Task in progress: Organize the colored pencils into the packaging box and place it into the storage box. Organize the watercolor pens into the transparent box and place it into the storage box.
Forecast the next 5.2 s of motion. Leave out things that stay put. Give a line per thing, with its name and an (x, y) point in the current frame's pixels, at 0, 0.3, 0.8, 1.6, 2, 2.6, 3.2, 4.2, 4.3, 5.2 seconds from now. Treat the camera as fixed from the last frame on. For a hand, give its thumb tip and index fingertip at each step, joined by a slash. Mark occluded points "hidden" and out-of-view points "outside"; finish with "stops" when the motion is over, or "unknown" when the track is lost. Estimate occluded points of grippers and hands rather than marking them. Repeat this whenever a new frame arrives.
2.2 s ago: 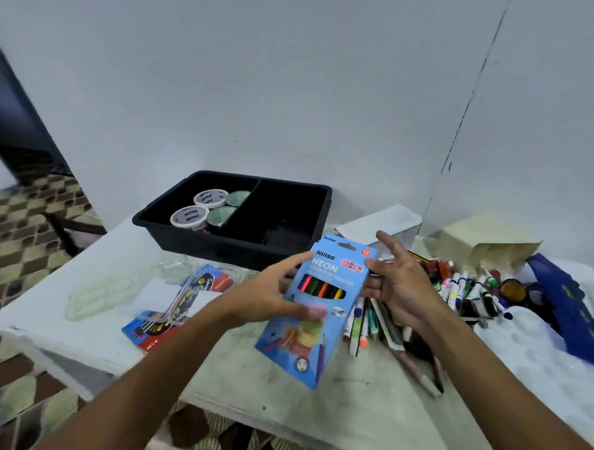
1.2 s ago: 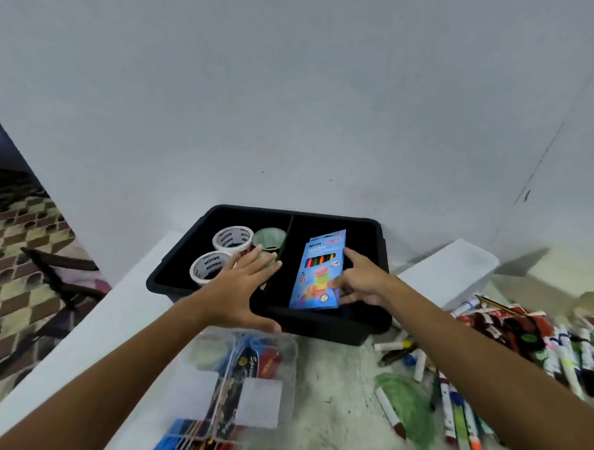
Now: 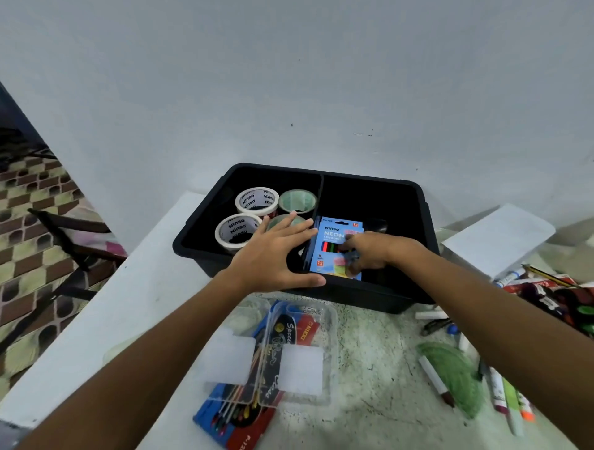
clear ribbed plastic tray: hidden hidden hidden hidden hidden hidden outside (502, 420) (481, 439) outside
left hand: (324, 277)/(315, 224) (323, 276)/(313, 227) (327, 277)/(310, 232) outside outside outside outside outside/(441, 348) outside/(418, 370) outside/(408, 393)
right hand: (343, 269)/(339, 247) (348, 273)/(342, 258) (359, 291)/(368, 278) outside outside outside outside outside/(521, 370) outside/(495, 394) outside/(486, 416)

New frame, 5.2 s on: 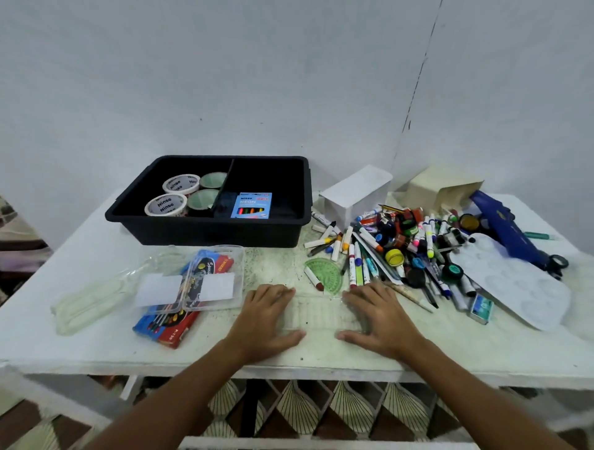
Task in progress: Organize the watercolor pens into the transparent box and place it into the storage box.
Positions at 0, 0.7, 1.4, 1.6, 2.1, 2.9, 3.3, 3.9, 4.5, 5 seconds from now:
brown crayon in white wrapper: (314, 278) (314, 278) (314, 276) (310, 269) (281, 306) (278, 330) (281, 317) stops
indigo crayon in white wrapper: hidden hidden hidden (346, 244) (309, 286) (289, 322) (292, 314) (292, 317) (290, 321) (288, 320)
left hand: (305, 330)/(293, 289) (312, 289)/(299, 269) (327, 287)/(317, 255) (321, 281)/(314, 250) (288, 318)/(289, 284) (282, 347)/(284, 309) (284, 331)/(281, 304) (285, 327)/(284, 314) (290, 331)/(283, 319) (331, 262)/(333, 247)
right hand: (336, 331)/(342, 292) (365, 266)/(363, 261) (351, 264)/(354, 232) (342, 258)/(342, 233) (304, 279)/(300, 271) (284, 306)/(291, 302) (286, 297)/(293, 296) (289, 304)/(294, 300) (291, 302)/(289, 303) (366, 253)/(363, 248)

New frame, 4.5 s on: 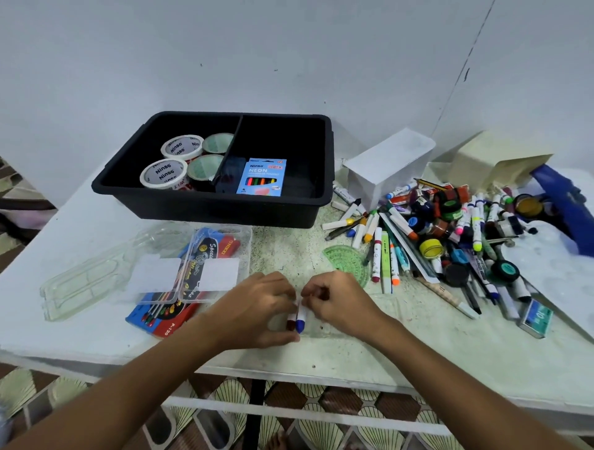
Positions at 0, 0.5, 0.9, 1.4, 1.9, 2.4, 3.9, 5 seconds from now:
ochre crayon in white wrapper: hidden (362, 232) (360, 233) (355, 234) (342, 248) (312, 281) (308, 319) (300, 314)
amber crayon in white wrapper: hidden (374, 226) (373, 225) (375, 227) (371, 238) (334, 279) (316, 318) (310, 315)
left hand: (301, 335)/(294, 315) (353, 250)/(357, 232) (365, 243)/(369, 212) (350, 237)/(358, 223) (340, 252)/(340, 231) (309, 269)/(308, 260) (309, 336)/(308, 306) (359, 272)/(350, 260)
right hand: (304, 297)/(302, 298) (397, 242)/(394, 235) (362, 240)/(375, 202) (370, 230)/(381, 223) (372, 235)/(376, 230) (332, 270)/(332, 260) (320, 300)/(318, 302) (394, 256)/(390, 249)

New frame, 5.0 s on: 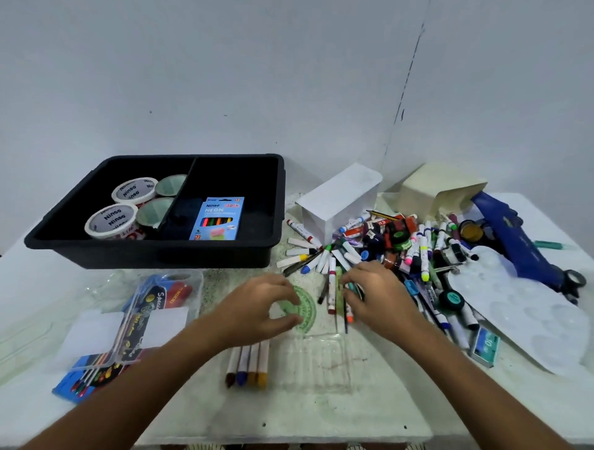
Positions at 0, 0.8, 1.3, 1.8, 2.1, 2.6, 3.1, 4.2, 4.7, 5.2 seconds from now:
green crayon in white wrapper: (323, 259) (323, 259) (322, 259) (319, 262) (303, 292) (274, 358) (273, 364) (270, 360) stops
orange crayon in white wrapper: hidden hidden hidden (343, 258) (322, 292) (289, 354) (285, 362) (280, 361) stops
left hand: (306, 316)/(301, 302) (316, 276)/(314, 261) (320, 264)/(327, 242) (317, 261)/(317, 249) (297, 283)/(299, 276) (273, 337)/(277, 327) (276, 339)/(280, 325) (267, 385)/(274, 354) (270, 384)/(274, 352) (336, 256)/(333, 233)
right hand: (345, 293)/(341, 286) (370, 266)/(364, 254) (353, 258)/(347, 254) (346, 248)/(352, 246) (320, 278)/(323, 272) (283, 334)/(286, 331) (282, 339)/(283, 331) (272, 362)/(272, 352) (274, 359)/(270, 349) (339, 276)/(335, 265)

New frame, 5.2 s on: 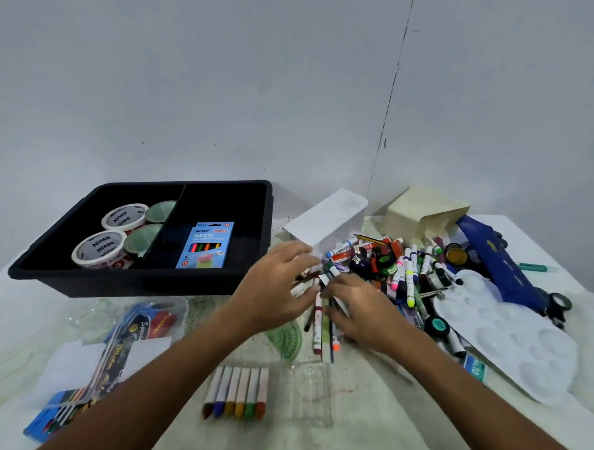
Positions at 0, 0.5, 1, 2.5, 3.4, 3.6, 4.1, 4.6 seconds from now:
dark green crayon in white wrapper: hidden hidden hidden (300, 296) (254, 328) (258, 332) (275, 382) (270, 397)
red crayon in white wrapper: hidden hidden hidden hidden (310, 275) (312, 268) (289, 380) (282, 394)
left hand: (317, 284)/(316, 261) (321, 251)/(326, 218) (330, 253)/(337, 221) (290, 292)/(291, 288) (248, 312)/(247, 311) (254, 316)/(254, 312) (280, 360)/(277, 354) (282, 389)/(278, 361)
right hand: (323, 304)/(320, 291) (349, 228)/(348, 202) (365, 265)/(359, 247) (298, 303)/(313, 298) (318, 272)/(315, 275) (326, 263)/(316, 264) (292, 358)/(288, 358) (286, 366)/(280, 370)

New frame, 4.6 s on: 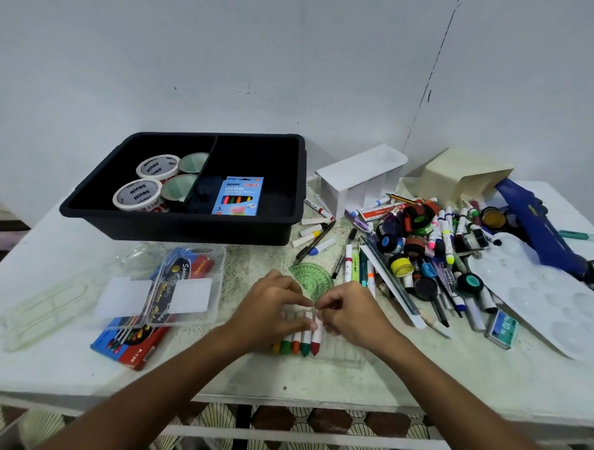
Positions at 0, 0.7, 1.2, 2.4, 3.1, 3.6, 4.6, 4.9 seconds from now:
blue crayon in white wrapper: (322, 246) (322, 246) (322, 246) (322, 246) (321, 249) (318, 256) (286, 278) (289, 278)
left hand: (321, 327)/(313, 305) (305, 359)/(306, 330) (305, 357)/(307, 328) (301, 347)/(300, 327) (298, 272)/(299, 268) (296, 253)/(296, 246) (286, 276)/(288, 264) (288, 276)/(287, 250)
right hand: (321, 310)/(316, 313) (312, 316)/(312, 323) (312, 323)/(313, 326) (304, 330)/(306, 323) (335, 234)/(329, 235) (328, 248)/(321, 244) (310, 243)/(309, 240) (318, 232)/(312, 230)

